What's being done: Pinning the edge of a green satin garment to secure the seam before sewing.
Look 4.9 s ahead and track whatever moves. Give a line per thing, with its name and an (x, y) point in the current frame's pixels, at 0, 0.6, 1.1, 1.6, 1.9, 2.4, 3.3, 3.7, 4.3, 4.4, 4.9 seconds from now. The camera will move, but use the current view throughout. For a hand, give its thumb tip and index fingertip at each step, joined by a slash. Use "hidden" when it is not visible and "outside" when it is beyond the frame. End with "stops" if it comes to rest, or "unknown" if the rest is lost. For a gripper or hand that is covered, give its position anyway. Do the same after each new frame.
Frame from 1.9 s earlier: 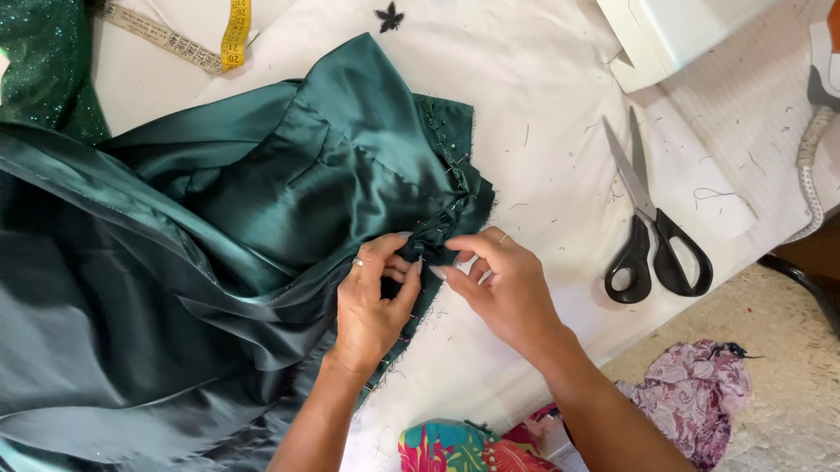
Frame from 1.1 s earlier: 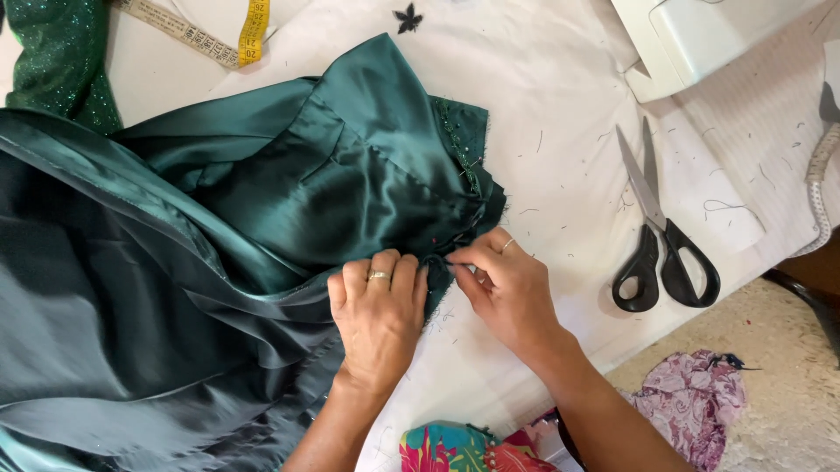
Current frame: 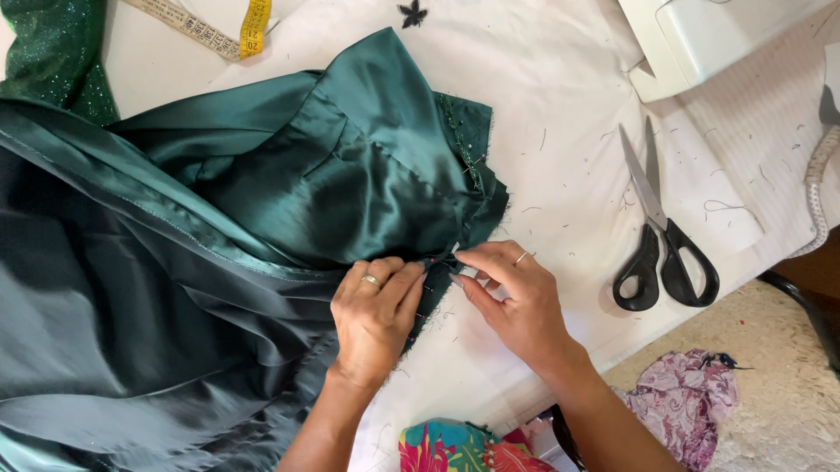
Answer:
left hand: (420, 270)/(419, 268) (417, 285)/(422, 285) (427, 280)/(426, 278) (427, 268)/(423, 264) (426, 270)/(425, 267) (422, 275)/(426, 276) (430, 270)/(427, 262) (460, 323)/(448, 285) (460, 318)/(450, 259) stops
right hand: (461, 280)/(453, 257) (460, 292)/(460, 259) (458, 284)/(467, 263) (464, 260)/(456, 255) (477, 267)/(475, 263) (480, 272)/(454, 255) (536, 287)/(530, 283) (499, 254)/(494, 244) (482, 226)/(477, 224) (482, 226)/(477, 224) (487, 235)/(488, 227)

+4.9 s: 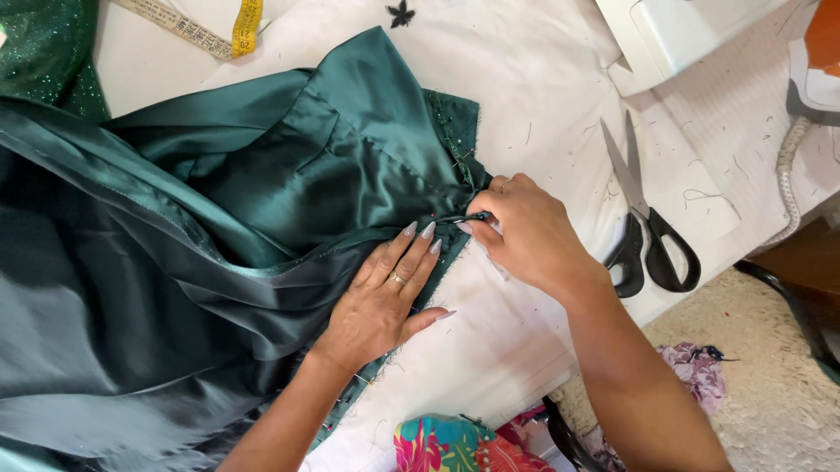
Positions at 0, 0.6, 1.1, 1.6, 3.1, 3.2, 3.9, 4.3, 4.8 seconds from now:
green satin garment: (234, 244) (235, 247) (236, 242) (238, 251) (253, 253) (257, 246) (253, 250) (240, 256) (232, 253)
straight sewing pin: hidden hidden hidden hidden hidden hidden hidden (485, 270) (446, 253)
right hand: (474, 228)/(475, 220) (499, 273)/(496, 268) (484, 288)/(493, 283) (502, 287)/(504, 277) (448, 267)/(440, 258) (447, 266)/(441, 258) (489, 233)/(476, 226) (504, 276)/(495, 264) (467, 273)/(448, 266)

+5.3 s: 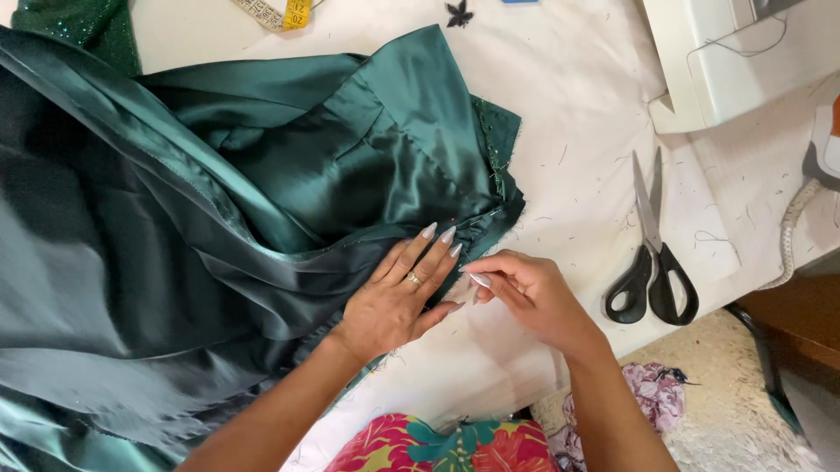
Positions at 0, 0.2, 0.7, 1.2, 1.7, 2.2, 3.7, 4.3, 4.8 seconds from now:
right hand: (486, 279)/(467, 268) (489, 276)/(469, 267) (486, 272)/(475, 256) (484, 270)/(479, 257) (485, 269)/(476, 264) (484, 273)/(481, 268) (475, 260)/(471, 252) (489, 259)/(481, 255) (478, 257)/(476, 249)

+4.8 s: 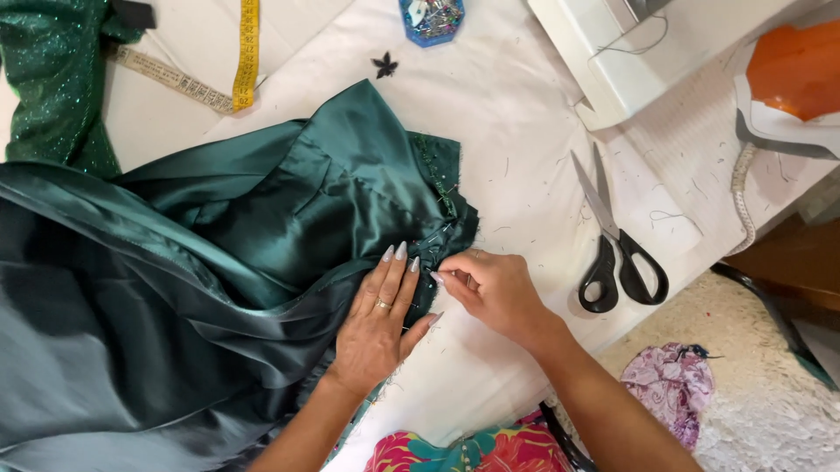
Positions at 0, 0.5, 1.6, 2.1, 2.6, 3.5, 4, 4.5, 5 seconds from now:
green satin garment: (226, 296) (227, 292) (231, 284) (250, 282) (251, 278) (241, 287) (243, 285) (241, 292) (238, 299)
left hand: (438, 316)/(417, 263) (451, 342)/(424, 269) (475, 336)/(437, 279) (472, 318)/(434, 267) (471, 312)/(434, 264) (494, 313)/(450, 254) (502, 309)/(457, 249) (495, 316)/(452, 254) (487, 305)/(451, 249)
right hand: (440, 276)/(439, 268) (441, 266)/(467, 279) (456, 235)/(465, 239) (463, 260)/(469, 256) (456, 234)/(467, 239) (456, 229)/(463, 234) (477, 67)/(472, 41) (415, 3)/(436, 7) (535, 104)/(532, 103)

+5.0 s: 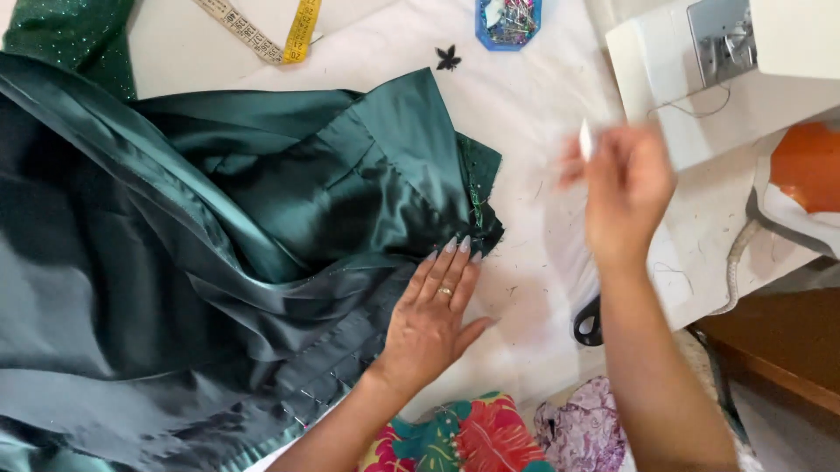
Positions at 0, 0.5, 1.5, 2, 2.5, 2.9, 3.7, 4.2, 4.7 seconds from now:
green satin garment: (249, 262) (267, 262) (263, 249) stops
straight sewing pin: hidden (505, 271) (501, 253) (498, 242) (478, 259) (479, 262) (481, 255) stops
left hand: (497, 319)/(478, 259) (465, 279)/(473, 239) (486, 330)/(481, 268) (486, 327)/(480, 268) (487, 327)/(480, 269) (484, 333)/(485, 274) (485, 312)/(466, 275) (489, 319)/(462, 281) (488, 320)/(460, 283)
right hand: (602, 142)/(599, 139) (521, 274)/(520, 264) (508, 265)/(507, 260) (507, 247)/(509, 244) (483, 266)/(488, 262) (483, 271)/(490, 269) (482, 264)/(486, 264) stops

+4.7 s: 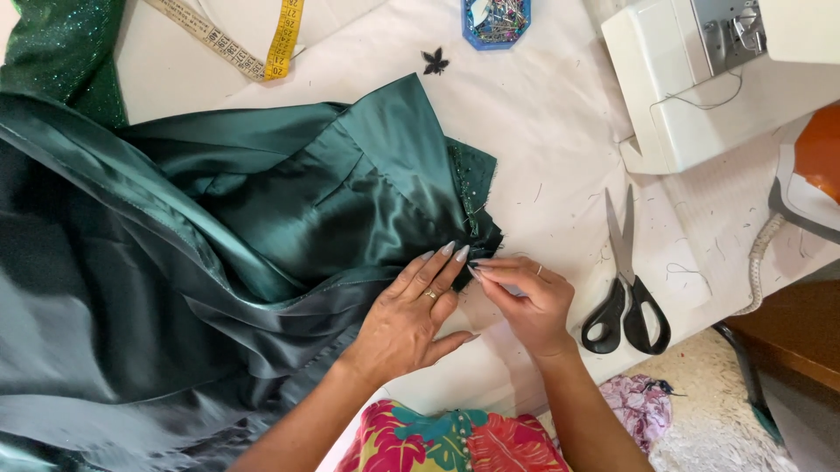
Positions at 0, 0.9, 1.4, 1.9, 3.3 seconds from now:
right hand: (475, 275)/(478, 272) (491, 272)/(484, 264) (486, 273)/(488, 270) (496, 272)/(484, 269) (480, 269)/(499, 263)

